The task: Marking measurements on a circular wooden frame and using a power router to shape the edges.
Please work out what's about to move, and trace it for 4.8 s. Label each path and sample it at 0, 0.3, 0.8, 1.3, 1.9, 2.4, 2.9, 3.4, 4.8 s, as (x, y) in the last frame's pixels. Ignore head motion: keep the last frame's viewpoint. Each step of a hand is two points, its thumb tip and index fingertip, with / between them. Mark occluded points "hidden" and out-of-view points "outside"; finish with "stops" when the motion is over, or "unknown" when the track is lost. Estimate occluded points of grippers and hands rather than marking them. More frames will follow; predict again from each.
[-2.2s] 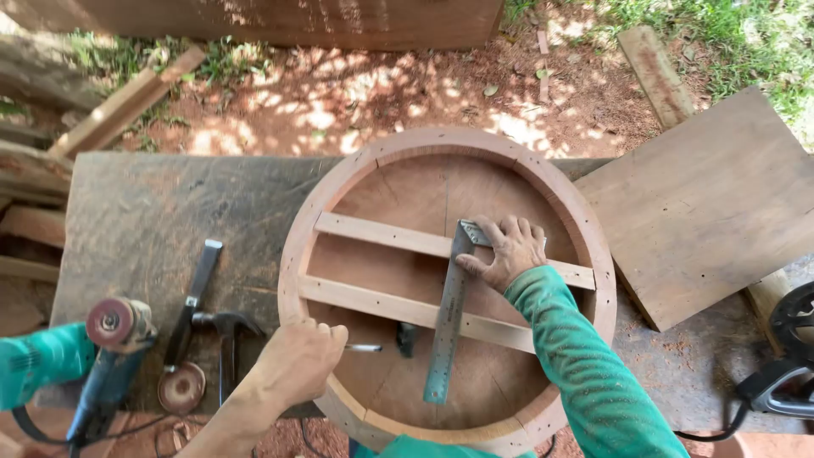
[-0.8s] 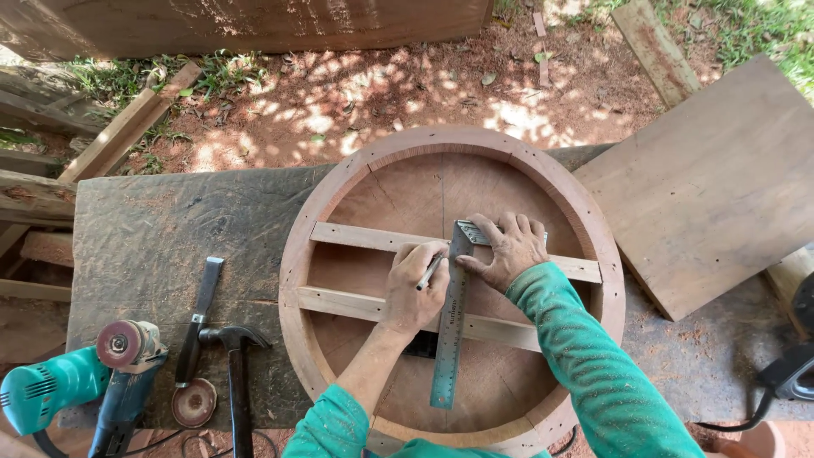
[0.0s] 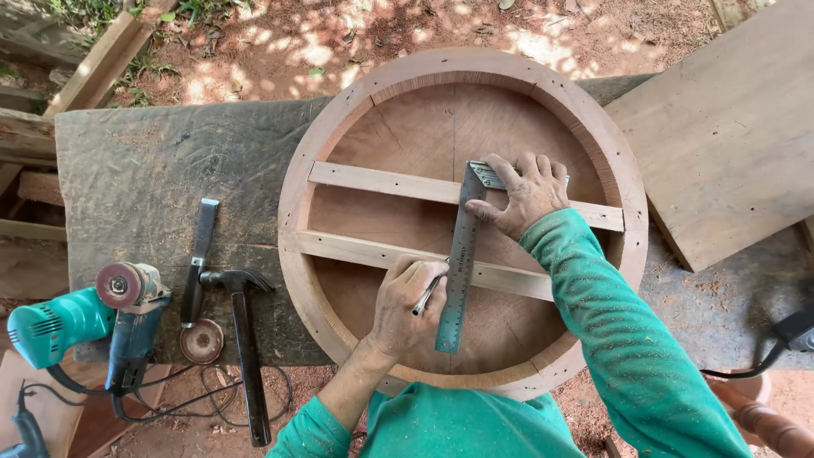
metal try square: (464, 242) (464, 239) (530, 250) (518, 292) (437, 292) (436, 268) (427, 277) (419, 277) (401, 267)
silver pen: (426, 295) (418, 310) (384, 324) (398, 299) hidden hidden hidden hidden hidden
left hand: (441, 282)/(445, 270) (430, 315)/(431, 314) (401, 318)/(393, 308) (415, 295)/(402, 280) (446, 294)/(434, 307) (447, 286)/(433, 301) (429, 292)/(421, 303) (424, 295)/(412, 301) (410, 273)/(403, 287)
right hand: (467, 210)/(488, 160) (469, 208)/(490, 155) (594, 253)/(605, 259) (585, 326)/(580, 324) (486, 325)/(486, 313) (450, 208)/(465, 181) (450, 209)/(457, 186) (443, 210)/(449, 187) (463, 357)/(450, 336)

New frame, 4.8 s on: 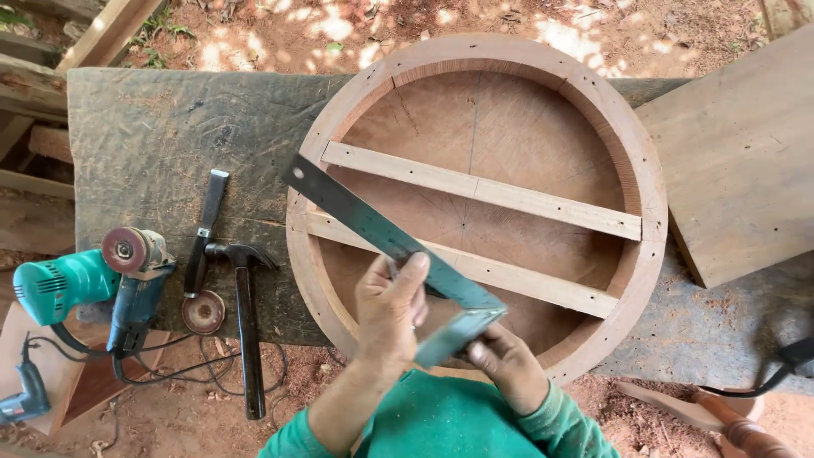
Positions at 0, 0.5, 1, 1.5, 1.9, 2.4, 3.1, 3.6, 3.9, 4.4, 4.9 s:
metal try square: (413, 254) (521, 298) (525, 291) (519, 288) (518, 287) (523, 289) (525, 292) (523, 291) (525, 290) stops
silver pen: hidden (378, 267) (393, 268) (386, 267) (386, 267) (352, 280) (371, 269) (374, 267) (376, 264) (467, 262) (485, 268)
left hand: (422, 262)/(414, 276) (403, 268)/(398, 265) (411, 274)/(408, 257) (408, 271)/(405, 255) (407, 272)/(405, 256) (346, 263)/(370, 270) (396, 257)/(392, 255) (398, 256)/(396, 254) (400, 254)/(398, 252) (490, 261)/(486, 260) (504, 269)/(501, 265)
right hand: (471, 349)/(459, 326) (584, 348)/(582, 343) (586, 341)/(580, 340) (582, 338)/(575, 337) (580, 337)/(575, 339) (580, 336)/(578, 338) (581, 339)/(579, 341) (581, 338)/(579, 339) (582, 337)/(580, 341) (582, 333)/(581, 334) (581, 332)/(580, 332)

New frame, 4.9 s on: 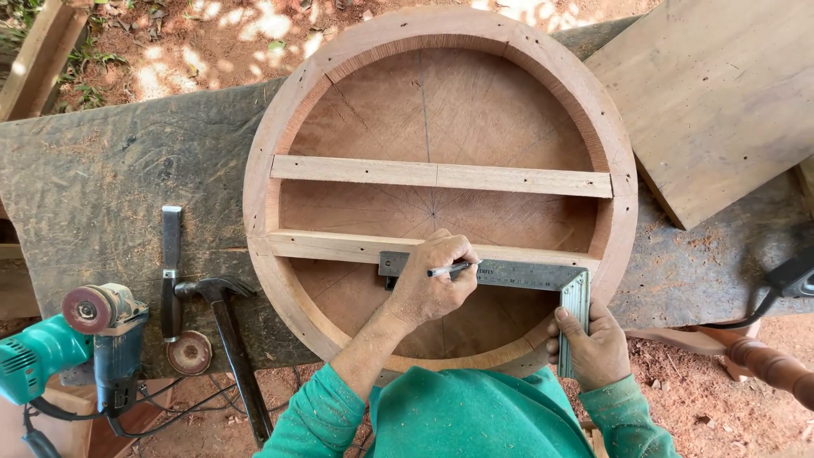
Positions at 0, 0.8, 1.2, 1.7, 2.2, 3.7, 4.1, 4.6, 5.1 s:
metal try square: (506, 274) (506, 274) (506, 273) (504, 275) (500, 276) (486, 214) (415, 229) (393, 230) (392, 227)
silver pen: (452, 268) (455, 270) (454, 267) (304, 245) (288, 297) (295, 298) stops
left hand: (471, 266)/(467, 263) (474, 266)/(470, 264) (475, 265)/(471, 264) (322, 218)/(324, 210) (298, 276)/(294, 266) (305, 278)/(297, 270) stops
right hand: (560, 311)/(560, 310) (561, 310)/(559, 310) (561, 310)/(560, 310) (564, 312)/(564, 313) (560, 316)/(560, 317) (527, 153)/(529, 142) (420, 162)/(438, 151) (401, 210)/(396, 135) (400, 221)/(394, 136)

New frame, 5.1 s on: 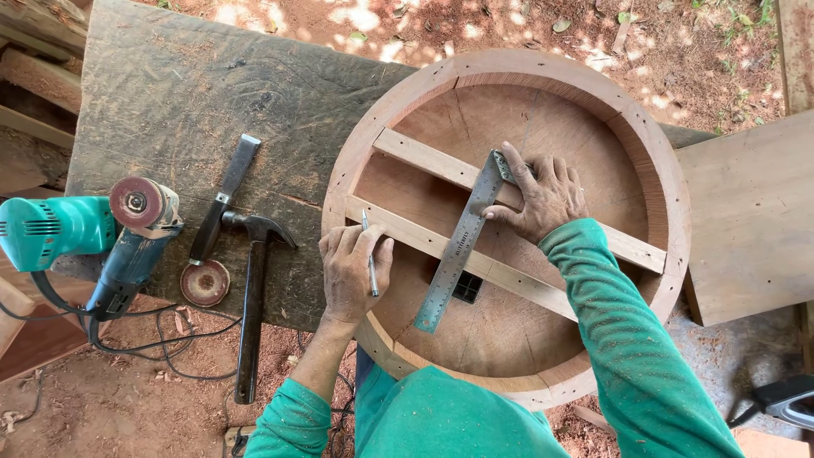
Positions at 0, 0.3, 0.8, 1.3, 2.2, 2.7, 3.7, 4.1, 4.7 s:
metal try square: (471, 225) (470, 225) (468, 220) (468, 235) (469, 223) (471, 229) (559, 255) (566, 259) (572, 261)
silver pen: (369, 253) (369, 252) (397, 247) (461, 195) (422, 278) (400, 290) (442, 321) (505, 330) (497, 324)
left hand: (389, 243)/(381, 228) (390, 242)/(382, 227) (407, 235)/(400, 228) (476, 191)/(476, 181) (438, 267)/(440, 257) (413, 282)/(413, 272) (456, 315)/(458, 302) (526, 345)/(519, 326) (517, 337)/(515, 323)
right hand: (483, 222)/(506, 146) (481, 224)/(506, 145) (456, 247)/(510, 144) (460, 247)/(515, 148) (455, 249)/(510, 147) (475, 234)/(510, 152) (582, 218)/(600, 181) (597, 214)/(600, 181) (603, 210)/(609, 177)

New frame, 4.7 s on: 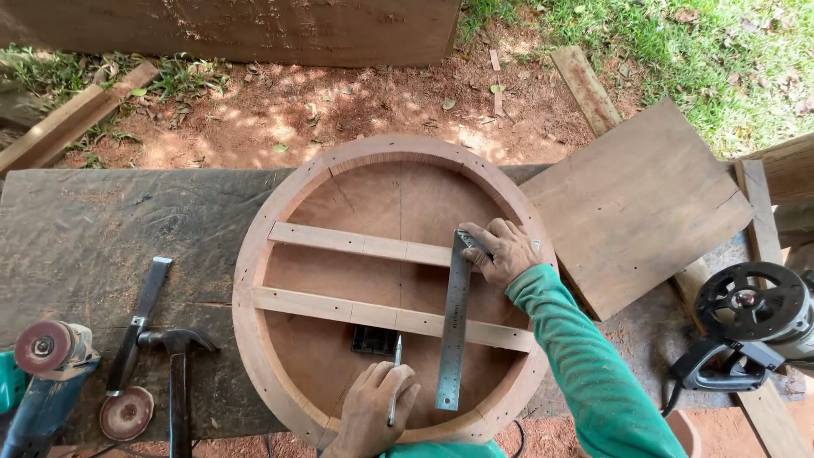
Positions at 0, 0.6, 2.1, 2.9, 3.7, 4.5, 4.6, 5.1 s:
metal try square: (457, 303) (457, 296) (455, 295) (455, 293) (452, 296) (420, 284) (401, 272) (278, 415)
silver pen: (394, 379) (393, 384) (417, 328) (418, 288) (414, 359) (328, 357) (297, 350) (247, 426)
left hand: (415, 388)/(410, 374) (414, 390)/(408, 379) (429, 330)/(425, 316) (425, 287)/(429, 281) (423, 353)/(428, 344) (373, 391)/(348, 354) (350, 385)/(317, 341) (283, 438)/(299, 419)
right hand: (467, 252)/(465, 225) (460, 268)/(468, 217) (450, 275)/(466, 220) (449, 274)/(465, 221) (449, 273)/(464, 220) (451, 228)/(458, 218) (452, 214)/(452, 206) (364, 339)/(377, 304)

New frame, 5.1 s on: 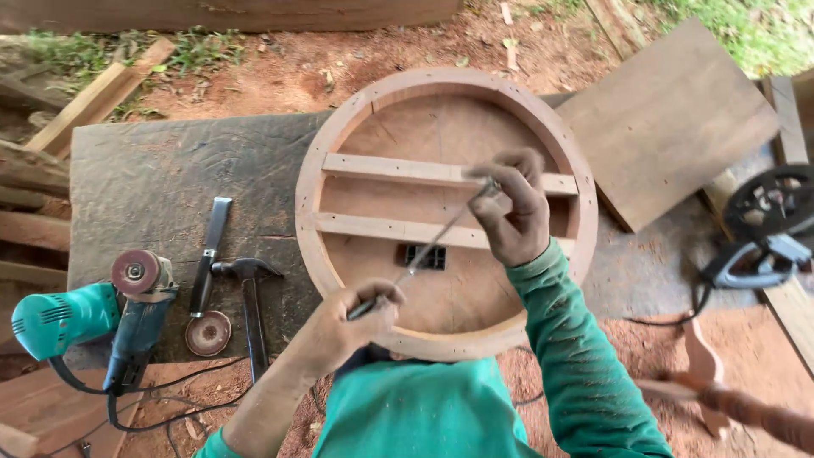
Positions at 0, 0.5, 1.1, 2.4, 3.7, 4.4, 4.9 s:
metal try square: (445, 229) (197, 160) (203, 171) (190, 189) (206, 184) (241, 284) (369, 289)
silver pen: (362, 308) (244, 240) (166, 195) (274, 205) (172, 178) hidden hidden
small black plastic block: (425, 257) (425, 257) (425, 257) (350, 301) (276, 304) stops
left hand: (394, 315)/(399, 307) (200, 190)/(190, 202) (207, 206)/(188, 202) (307, 302)/(290, 253) (207, 202)/(190, 192) (296, 296)/(294, 292) (348, 282)/(357, 298)
right hand: (476, 204)/(477, 184) outside outside (366, 319)/(364, 296) (392, 321)/(396, 306) (382, 294)/(413, 247) (444, 261)/(436, 246)

